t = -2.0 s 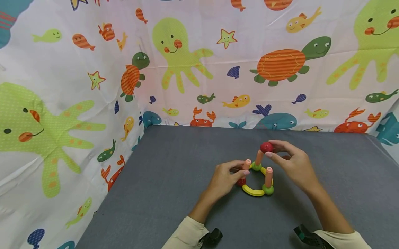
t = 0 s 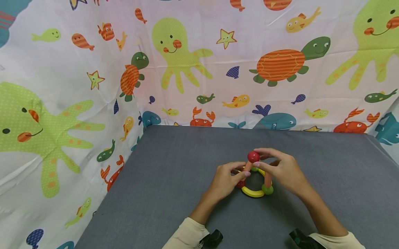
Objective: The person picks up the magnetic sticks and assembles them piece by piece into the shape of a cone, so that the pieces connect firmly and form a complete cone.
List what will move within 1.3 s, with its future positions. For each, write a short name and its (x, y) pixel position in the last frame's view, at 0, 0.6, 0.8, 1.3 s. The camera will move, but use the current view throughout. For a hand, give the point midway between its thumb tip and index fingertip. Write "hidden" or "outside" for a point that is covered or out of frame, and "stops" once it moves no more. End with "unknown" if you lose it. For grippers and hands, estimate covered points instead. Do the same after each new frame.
right hand: (255, 157) (267, 161) (268, 166) (267, 176)

